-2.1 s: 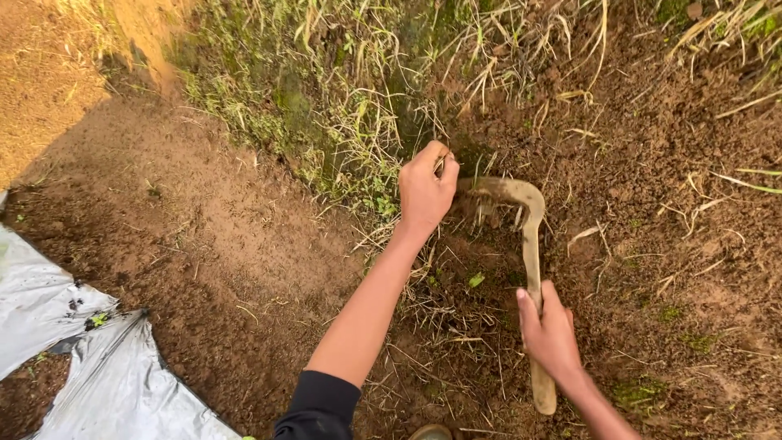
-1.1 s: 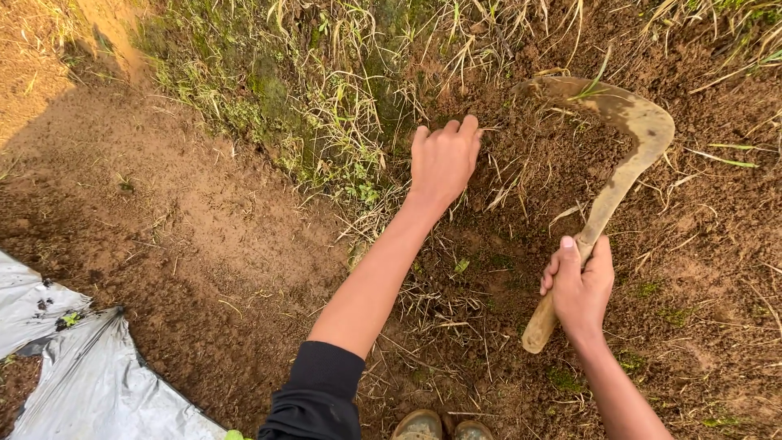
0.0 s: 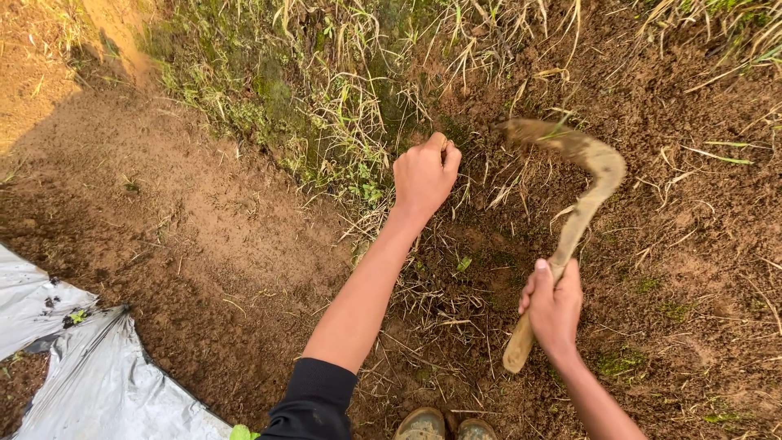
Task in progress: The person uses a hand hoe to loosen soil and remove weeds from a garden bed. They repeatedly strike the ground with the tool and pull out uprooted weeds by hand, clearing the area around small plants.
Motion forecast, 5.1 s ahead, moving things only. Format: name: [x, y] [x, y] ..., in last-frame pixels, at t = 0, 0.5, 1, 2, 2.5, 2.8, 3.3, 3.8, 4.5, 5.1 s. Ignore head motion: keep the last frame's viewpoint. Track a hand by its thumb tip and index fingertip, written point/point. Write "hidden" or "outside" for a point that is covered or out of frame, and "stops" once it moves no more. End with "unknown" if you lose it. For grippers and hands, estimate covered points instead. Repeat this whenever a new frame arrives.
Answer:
curved sickle-shaped hand hoe with wooden handle: [580, 214] [572, 219] [535, 269] [668, 229] [658, 230] [608, 262] [648, 249] [700, 247] [544, 298] [552, 225]
left hand: [451, 147]/[449, 163] [435, 170]/[432, 184] [465, 173]/[464, 153] [502, 173]/[497, 175] [491, 172]/[488, 176] [488, 169]/[484, 174] [556, 211]/[513, 180] [508, 177]/[501, 177] [463, 185]/[462, 190] [410, 196]/[412, 210]
right hand: [541, 268]/[535, 266] [537, 274]/[530, 272] [512, 317]/[511, 322] [595, 269]/[593, 265] [588, 270]/[587, 266] [566, 311]/[558, 310] [592, 288]/[589, 287] [617, 279]/[616, 275] [528, 345]/[519, 347] [522, 270]/[516, 272]

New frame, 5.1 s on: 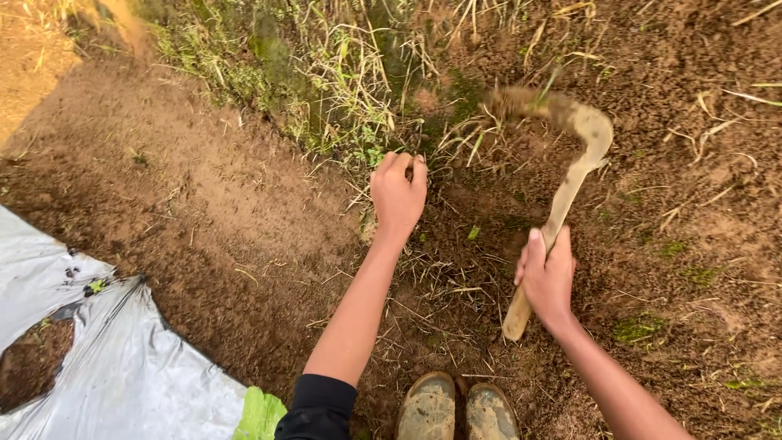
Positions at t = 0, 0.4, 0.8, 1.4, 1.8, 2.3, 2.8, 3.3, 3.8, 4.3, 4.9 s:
curved sickle-shaped hand hoe with wooden handle: [569, 186] [569, 180] [551, 176] [586, 198] [633, 183] [578, 198] [547, 190] [526, 182] [508, 177] [496, 178] [491, 178]
left hand: [418, 159]/[420, 174] [427, 166]/[413, 190] [418, 170]/[403, 174] [411, 178]/[399, 176] [417, 181]/[402, 180] [418, 179]/[401, 179] [415, 183]/[403, 178] [407, 188]/[405, 207] [402, 189]/[407, 197] [394, 191]/[390, 214] [394, 190]/[394, 210]
right hand: [536, 234]/[529, 237] [535, 228]/[529, 228] [528, 225]/[520, 228] [551, 250]/[546, 250] [571, 235]/[565, 232] [553, 249]/[545, 249] [525, 243]/[521, 244] [509, 229]/[508, 234] [496, 225]/[493, 225] [486, 225]/[486, 227] [482, 221]/[484, 226]

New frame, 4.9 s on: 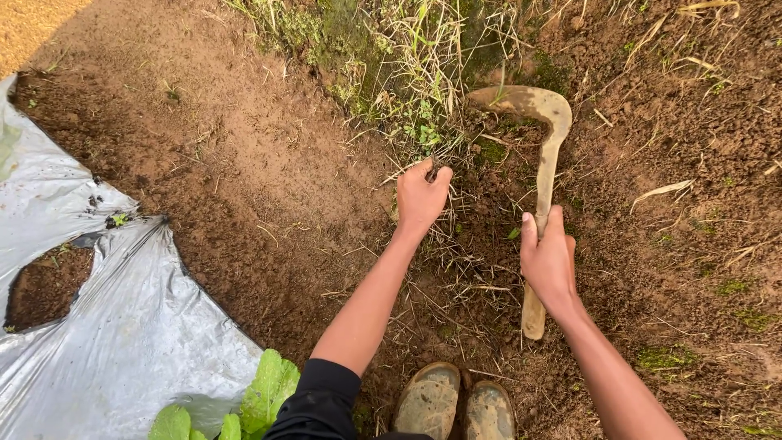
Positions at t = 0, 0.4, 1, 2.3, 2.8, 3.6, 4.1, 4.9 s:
curved sickle-shaped hand hoe with wooden handle: [546, 178] [526, 210] [536, 181] [559, 211] [514, 201] [527, 187] [510, 177] [552, 190]
left hand: [444, 173]/[441, 195] [449, 172]/[448, 197] [441, 172]/[441, 200] [458, 180]/[443, 162] [421, 181]/[420, 169] [435, 184]/[417, 152] [440, 177]/[420, 156] [439, 173]/[426, 160]
right hand: [528, 222]/[528, 227] [517, 252]/[512, 255] [526, 228]/[521, 230] [543, 265]/[541, 272] [510, 242]/[510, 248] [522, 229]/[521, 235] [504, 217]/[504, 222] [540, 233]/[539, 241]

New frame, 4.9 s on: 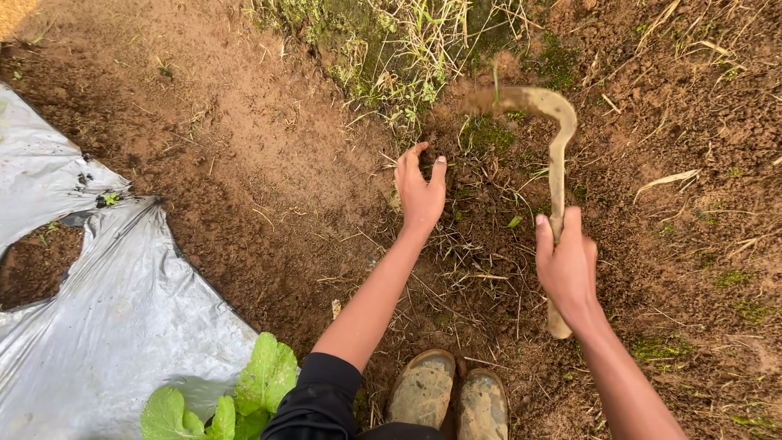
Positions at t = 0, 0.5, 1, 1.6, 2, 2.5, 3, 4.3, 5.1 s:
curved sickle-shaped hand hoe with wooden handle: [557, 178] [569, 202] [543, 230] [534, 211] [537, 229] [513, 208] [530, 236] [696, 256] [600, 260]
left hand: [442, 158]/[429, 145] [437, 164]/[425, 148] [441, 163]/[429, 145] [432, 170]/[429, 154] [433, 170]/[429, 151] [433, 176]/[430, 156] [425, 187]/[428, 180] [581, 196]/[543, 164] [470, 187]/[470, 190]
right hand: [544, 222]/[542, 230] [554, 246]/[551, 252] [534, 271]/[533, 278] [527, 254]/[528, 257] [530, 270]/[530, 278] [505, 243]/[509, 249] [526, 275]/[525, 281] [620, 285]/[621, 288] [565, 299]/[559, 300]

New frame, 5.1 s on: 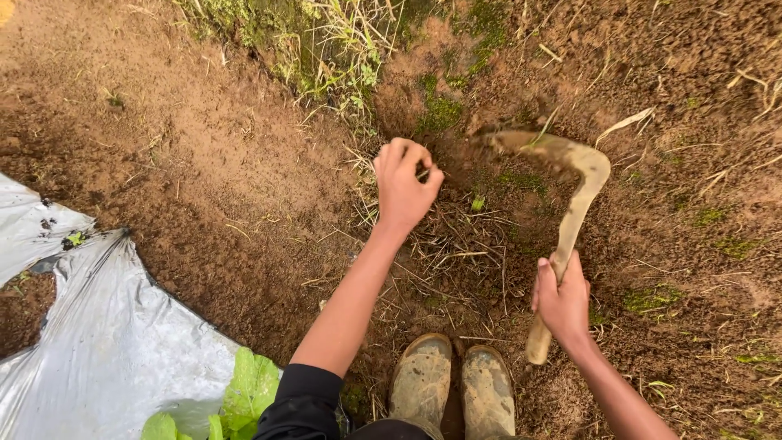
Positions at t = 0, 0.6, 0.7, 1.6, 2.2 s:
curved sickle-shaped hand hoe with wooden handle: [574, 218] [509, 188] [482, 209] [523, 214] [469, 204]
left hand: [431, 166]/[430, 169] [396, 184]/[387, 160] [388, 185]/[383, 162] [397, 182]/[389, 167] [395, 190]/[393, 176]
right hand: [545, 264]/[540, 266] [493, 231]/[496, 230] [473, 250]/[485, 240] [512, 263]/[510, 264] [473, 241]/[473, 239]

